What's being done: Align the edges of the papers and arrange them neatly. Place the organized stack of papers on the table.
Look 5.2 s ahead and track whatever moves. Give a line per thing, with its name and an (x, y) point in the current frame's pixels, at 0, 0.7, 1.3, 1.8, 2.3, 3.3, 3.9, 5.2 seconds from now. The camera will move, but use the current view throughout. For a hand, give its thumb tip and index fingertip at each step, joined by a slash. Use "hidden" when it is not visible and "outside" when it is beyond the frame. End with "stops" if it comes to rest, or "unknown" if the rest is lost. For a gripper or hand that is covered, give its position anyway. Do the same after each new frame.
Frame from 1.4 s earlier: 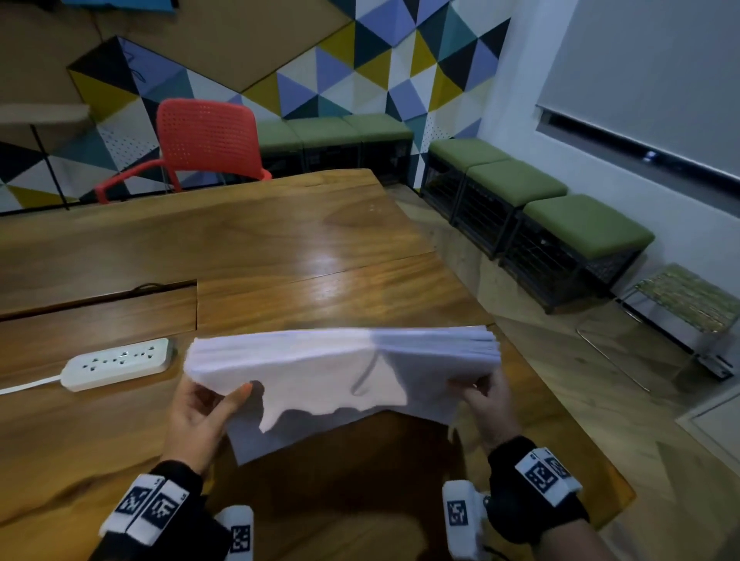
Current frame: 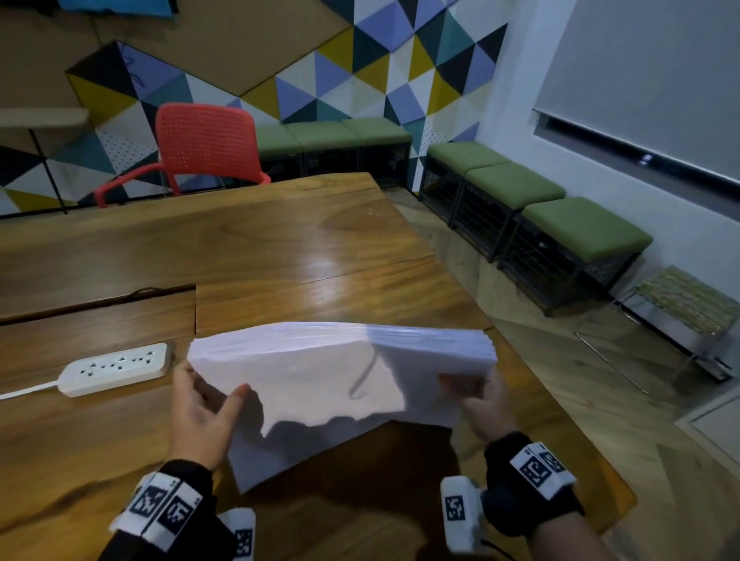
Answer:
stack of white papers: (341, 382) (344, 379) (343, 365) (346, 355) (353, 302) (352, 330) (352, 420) (352, 425)
left hand: (251, 386)/(218, 352) (214, 330)/(218, 334) (257, 361)/(229, 325) (251, 335)/(245, 310) (283, 296)/(203, 208) (285, 371)/(284, 371) (291, 426)/(280, 416) (283, 466)/(265, 427)
right hand: (438, 385)/(446, 355) (471, 323)/(472, 325) (434, 384)/(465, 311) (450, 347)/(496, 292) (428, 315)/(432, 315) (414, 387)/(414, 374) (412, 435)/(423, 417) (422, 461)/(416, 442)

